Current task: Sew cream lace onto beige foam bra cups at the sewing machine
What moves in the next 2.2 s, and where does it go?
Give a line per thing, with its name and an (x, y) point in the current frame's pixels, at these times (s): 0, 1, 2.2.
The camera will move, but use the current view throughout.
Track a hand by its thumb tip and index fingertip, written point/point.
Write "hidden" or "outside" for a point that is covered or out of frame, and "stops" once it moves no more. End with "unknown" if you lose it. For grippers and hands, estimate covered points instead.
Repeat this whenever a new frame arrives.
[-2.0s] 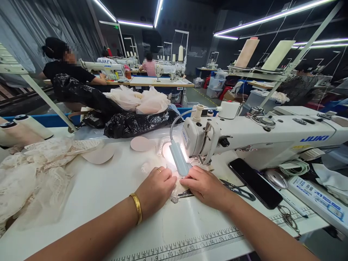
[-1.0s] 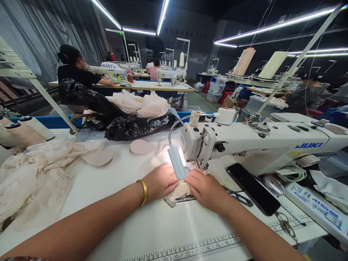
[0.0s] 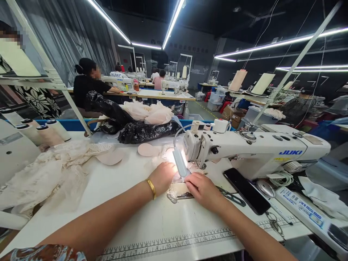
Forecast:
beige foam bra cup with cream lace: (174, 168) (168, 217) (172, 216)
left hand: (176, 174)/(177, 179) (164, 198)/(168, 197) (170, 198)/(173, 194)
right hand: (188, 182)/(186, 187) (182, 224)/(184, 202) (190, 202)/(192, 208)

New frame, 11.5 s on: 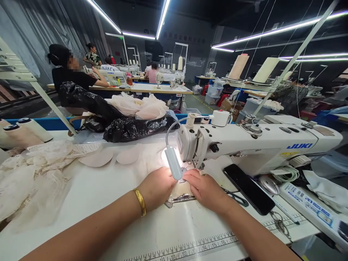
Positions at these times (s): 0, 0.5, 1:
beige foam bra cup with cream lace: (162, 165) (159, 165) (169, 173)
left hand: (173, 180)/(174, 186) (177, 181)/(177, 182) (166, 182)/(164, 186)

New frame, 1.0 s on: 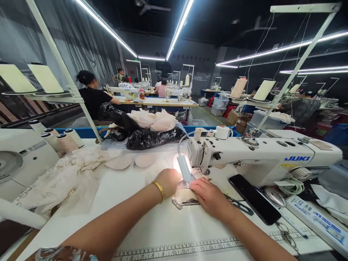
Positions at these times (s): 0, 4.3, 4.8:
left hand: (177, 185)/(175, 189) (95, 166)/(93, 165) (88, 163)/(83, 159)

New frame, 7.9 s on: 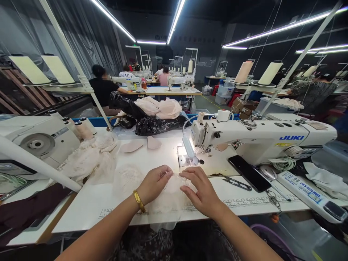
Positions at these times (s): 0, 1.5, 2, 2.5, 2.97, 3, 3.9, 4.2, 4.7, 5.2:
beige foam bra cup: (132, 146) (132, 146) (135, 145) (134, 148) (173, 184) (173, 184) (186, 167) (187, 165) stops
cream lace piece: (170, 197) (169, 184) (169, 188) (168, 190) (179, 189) (180, 189) (177, 163) (176, 160) stops
left hand: (173, 170)/(171, 178) (156, 151)/(160, 145) (133, 145)/(139, 141) (131, 142)/(129, 143) (171, 179)/(166, 180) (172, 179)/(168, 180) (177, 168)/(181, 173) (178, 167)/(180, 172) (183, 166)/(182, 170) (185, 167)/(183, 172)
right hand: (183, 188)/(179, 177) (184, 170)/(188, 173) (185, 173)/(183, 171) (185, 171)/(184, 173) (184, 169)/(183, 174) (182, 171)/(183, 175) (196, 168)/(192, 174) (198, 168)/(191, 171) (202, 169)/(196, 174) (203, 170)/(194, 173)

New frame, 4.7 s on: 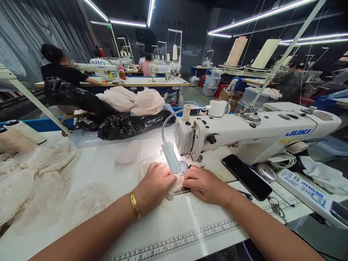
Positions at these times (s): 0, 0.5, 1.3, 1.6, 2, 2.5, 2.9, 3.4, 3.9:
beige foam bra cup: (175, 182) (174, 182) (175, 181) (175, 182) (173, 179) (162, 193) (142, 229) (151, 244) (162, 231)
cream lace piece: (158, 174) (157, 173) (164, 174) (163, 175) (166, 179) (156, 182) (137, 211) (132, 218) (136, 212)
left hand: (167, 180)/(167, 188) (170, 181)/(168, 190) (173, 172)/(174, 176) (174, 171)/(174, 176) (172, 167)/(170, 172) (155, 197)/(165, 190) (136, 230)/(154, 226) (140, 209)/(151, 204) (147, 209)/(145, 205)
right hand: (192, 183)/(185, 190) (193, 183)/(182, 188) (192, 177)/(182, 178) (193, 178)/(182, 179) (192, 178)/(182, 178) (170, 189)/(173, 175) (167, 220)/(168, 197) (174, 227)/(177, 199) (182, 217)/(187, 190)

